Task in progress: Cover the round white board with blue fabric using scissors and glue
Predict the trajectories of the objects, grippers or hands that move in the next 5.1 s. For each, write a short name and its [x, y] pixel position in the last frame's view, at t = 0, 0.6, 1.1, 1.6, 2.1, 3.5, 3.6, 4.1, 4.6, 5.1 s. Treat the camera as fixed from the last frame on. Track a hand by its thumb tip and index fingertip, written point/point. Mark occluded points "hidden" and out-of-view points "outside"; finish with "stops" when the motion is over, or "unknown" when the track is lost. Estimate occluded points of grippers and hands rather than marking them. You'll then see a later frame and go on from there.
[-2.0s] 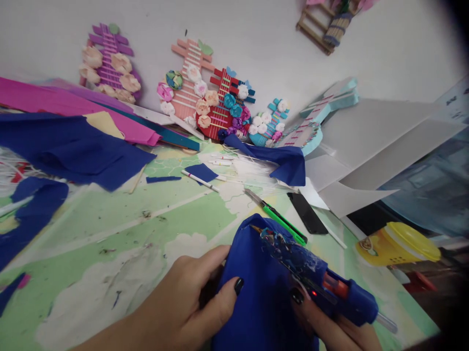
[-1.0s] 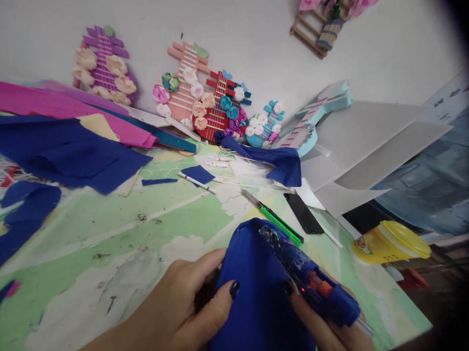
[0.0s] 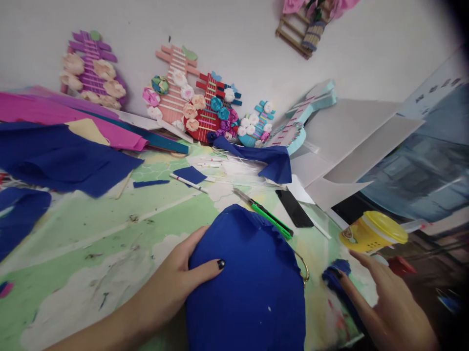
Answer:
round board covered in blue fabric: [247, 291] [240, 293] [241, 294] [244, 299] [242, 297] [244, 303] [244, 304] [247, 294] [247, 294] [228, 260]
left hand: [227, 254]/[224, 223] [216, 272]/[212, 236] [224, 270]/[222, 234] [225, 281]/[226, 238] [228, 278]/[230, 235] [231, 281]/[243, 244] [232, 280]/[245, 243] [230, 267]/[230, 233] [233, 269]/[231, 233] [210, 229]/[203, 202]
right hand: [338, 275]/[344, 256] [260, 241]/[249, 228] [259, 258]/[247, 239] [251, 234]/[244, 227] [260, 239]/[249, 231] [252, 234]/[247, 238] [253, 234]/[247, 237] [272, 258]/[260, 229] [246, 312]/[245, 251] [341, 293]/[346, 276]

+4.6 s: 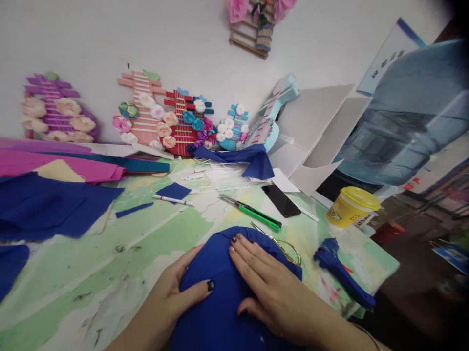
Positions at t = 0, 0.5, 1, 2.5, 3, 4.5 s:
round board covered in blue fabric: [234, 294] [217, 266] [193, 181] [226, 218] [215, 225] [216, 228]
blue hot glue gun: [338, 268] [336, 266] [331, 248] [333, 255] stops
gold-handled scissors: [281, 246] [281, 246] [281, 246] [281, 246] [281, 246] [244, 273]
left hand: [216, 274]/[216, 241] [192, 242]/[185, 217] [162, 191]/[155, 170] [210, 243]/[206, 231] [195, 254]/[198, 248] [198, 257]/[202, 263]
right hand: [237, 311]/[229, 254] [331, 270]/[335, 254] [334, 257]/[333, 250] [253, 205]/[249, 197] [267, 218]/[272, 220] [255, 289]/[246, 267]

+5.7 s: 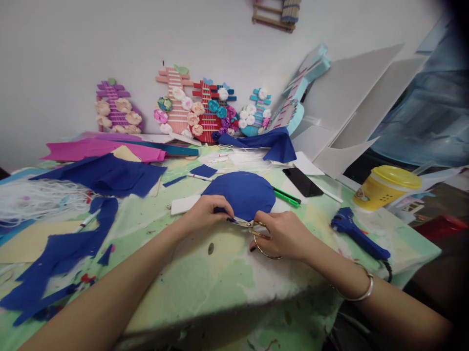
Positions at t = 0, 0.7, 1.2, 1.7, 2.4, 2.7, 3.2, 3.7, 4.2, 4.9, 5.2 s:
gold-handled scissors: [254, 227] [250, 225] [248, 225] [246, 222] [243, 220] [244, 222] [246, 220] [242, 218] [241, 218] [273, 235] [260, 234]
small blue fabric scrap: hidden hidden [226, 222] [226, 219] [224, 217] [224, 212] [223, 211] [224, 211] [222, 210] [169, 193] [169, 193]
left hand: [231, 215]/[233, 220] [222, 218]/[229, 211] [215, 211]/[224, 215] [217, 206]/[225, 212] [218, 204]/[226, 208] [215, 202]/[225, 203] [216, 202]/[224, 202] [215, 203]/[225, 203] [215, 201]/[224, 200] [209, 204]/[197, 194] [204, 229]/[200, 210]
right hand: [257, 237]/[260, 227] [257, 233]/[259, 224] [257, 233]/[257, 224] [251, 229]/[255, 221] [251, 226]/[253, 219] [246, 228]/[250, 217] [248, 232]/[255, 218] [243, 230]/[250, 216] [242, 225]/[251, 218] [284, 245]/[275, 230] [270, 240]/[259, 227]

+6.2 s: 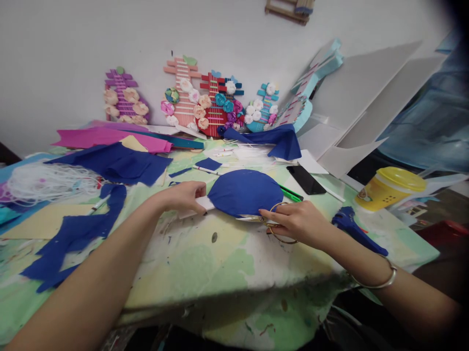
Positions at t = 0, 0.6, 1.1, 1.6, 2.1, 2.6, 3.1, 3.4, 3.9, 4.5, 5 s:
round board covered in blue fabric: [245, 193] [245, 193] [245, 193] [245, 193] [245, 193] [245, 193] [245, 193] [245, 193] [245, 194] [246, 192] [237, 173]
gold-handled scissors: [265, 221] [262, 222] [262, 222] [258, 222] [255, 221] [251, 222] [250, 222] [248, 221] [248, 221] [244, 228] [249, 233]
left hand: [203, 211]/[202, 199] [203, 212]/[202, 199] [203, 212]/[202, 199] [204, 213]/[202, 199] [204, 213]/[202, 199] [205, 213]/[203, 199] [205, 213]/[202, 200] [206, 214]/[203, 200] [205, 214]/[203, 200] [204, 208]/[204, 196] [201, 196]/[200, 181]
right hand: [271, 226]/[261, 213] [264, 228]/[258, 213] [265, 226]/[257, 212] [260, 223]/[254, 211] [258, 221]/[251, 210] [253, 221]/[247, 210] [255, 220]/[246, 209] [255, 217]/[244, 207] [255, 216]/[242, 207] [249, 233]/[241, 219] [261, 242]/[249, 223]

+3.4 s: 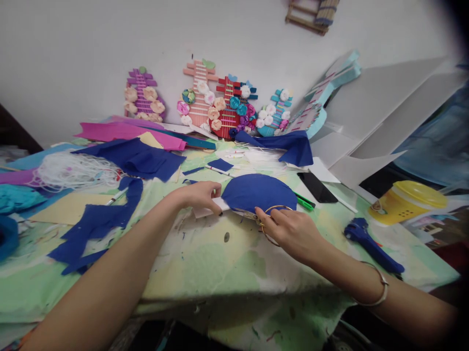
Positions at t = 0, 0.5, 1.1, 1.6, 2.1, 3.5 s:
round board covered in blue fabric: [259, 196] [259, 197] [259, 195] [250, 175] hidden [240, 233]
gold-handled scissors: [261, 223] [261, 224] [257, 230] [261, 236] [276, 234] [293, 248]
left hand: [220, 213]/[216, 199] [219, 214]/[216, 199] [218, 208]/[217, 196] [215, 195]/[214, 181] unknown
right hand: [269, 220]/[258, 210] [269, 219]/[256, 210] [263, 235]/[256, 221] [273, 246]/[262, 226] [288, 235]/[280, 219] [294, 230]/[283, 212]

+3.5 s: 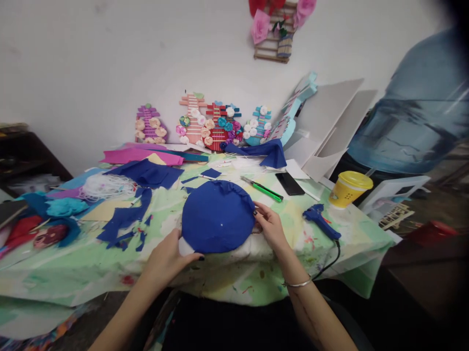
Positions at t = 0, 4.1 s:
left hand: [200, 249]/[186, 239] [206, 239]/[198, 232]
right hand: [255, 212]/[252, 202] [293, 175]/[296, 173]

